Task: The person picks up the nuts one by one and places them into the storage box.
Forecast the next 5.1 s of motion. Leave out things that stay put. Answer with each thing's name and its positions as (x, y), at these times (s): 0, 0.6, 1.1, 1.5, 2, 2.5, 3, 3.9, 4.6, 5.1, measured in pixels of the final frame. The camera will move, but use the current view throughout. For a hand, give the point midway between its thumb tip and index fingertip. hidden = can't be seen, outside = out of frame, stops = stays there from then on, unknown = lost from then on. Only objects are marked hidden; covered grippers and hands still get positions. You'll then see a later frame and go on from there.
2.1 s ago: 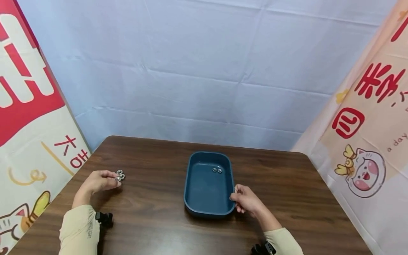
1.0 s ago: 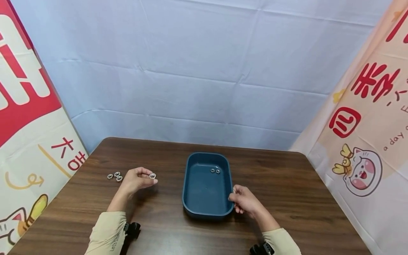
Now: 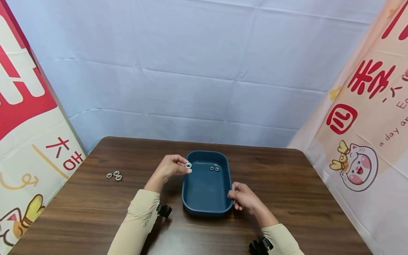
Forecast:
silver hex nut: (188, 165) (200, 159) (202, 152) (208, 150) (207, 156) (209, 164) (208, 166) hidden hidden (209, 166)
left hand: (194, 167) (205, 161) (208, 155) (214, 153) (212, 158) (212, 164) (211, 166) (219, 167) (217, 171) (206, 168)

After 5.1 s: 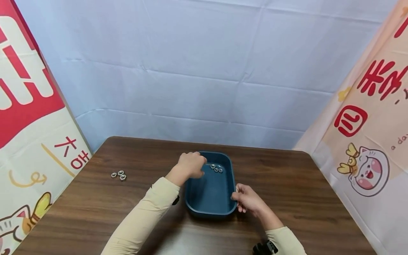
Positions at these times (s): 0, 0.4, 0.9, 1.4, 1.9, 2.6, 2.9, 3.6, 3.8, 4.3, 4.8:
left hand: (210, 168) (199, 168) (185, 172) (168, 174) (153, 177) (135, 178) (131, 180) (130, 179) (130, 178) (132, 179) (138, 175)

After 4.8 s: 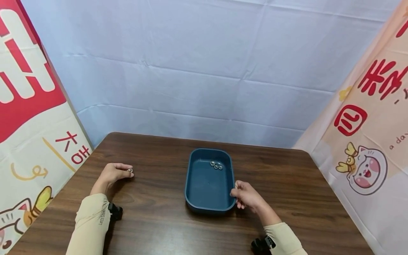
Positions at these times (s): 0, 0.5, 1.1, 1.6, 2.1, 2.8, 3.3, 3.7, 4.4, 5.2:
silver hex nut: (130, 171) (139, 168) (159, 162) (175, 162) (188, 159) (205, 152) (216, 152) (221, 160) (221, 175) (222, 176)
left hand: (138, 171) (145, 169) (167, 163) (182, 162) (195, 160) (211, 153) (222, 153) (225, 160) (226, 171) (224, 174)

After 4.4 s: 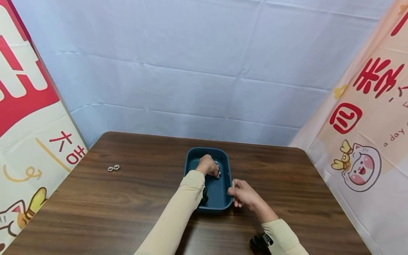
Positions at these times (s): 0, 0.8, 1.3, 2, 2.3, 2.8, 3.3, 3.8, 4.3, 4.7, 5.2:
left hand: (223, 170) (222, 172) (221, 175) (210, 168) (199, 166) (182, 168) (168, 170) (151, 169) (138, 170) (130, 170) (122, 168)

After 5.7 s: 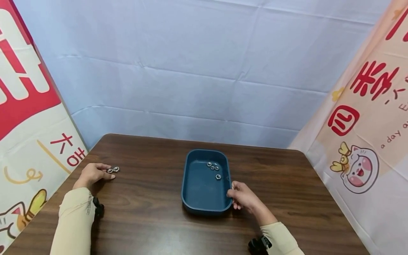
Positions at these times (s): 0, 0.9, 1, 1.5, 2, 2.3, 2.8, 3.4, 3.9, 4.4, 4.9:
silver hex nut: (110, 171) (109, 170) (110, 168) (115, 167) (129, 163) (138, 160) (158, 159) (173, 162) (183, 161) (195, 155) (207, 155)
left hand: (118, 172) (117, 171) (117, 170) (122, 169) (135, 164) (145, 161) (165, 161) (181, 162) (190, 162) (202, 158) (213, 157)

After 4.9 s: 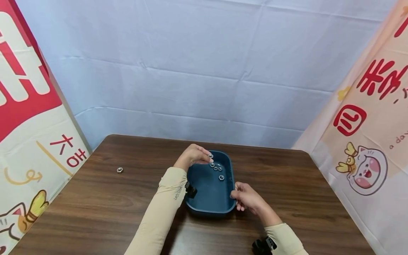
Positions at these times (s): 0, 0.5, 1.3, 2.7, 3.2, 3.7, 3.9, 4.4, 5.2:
silver hex nut: (210, 156) (215, 164) (217, 174) stops
left hand: (217, 158) (220, 165) (221, 175) (220, 179) (221, 176) (209, 176) (201, 177) (186, 177) (164, 172)

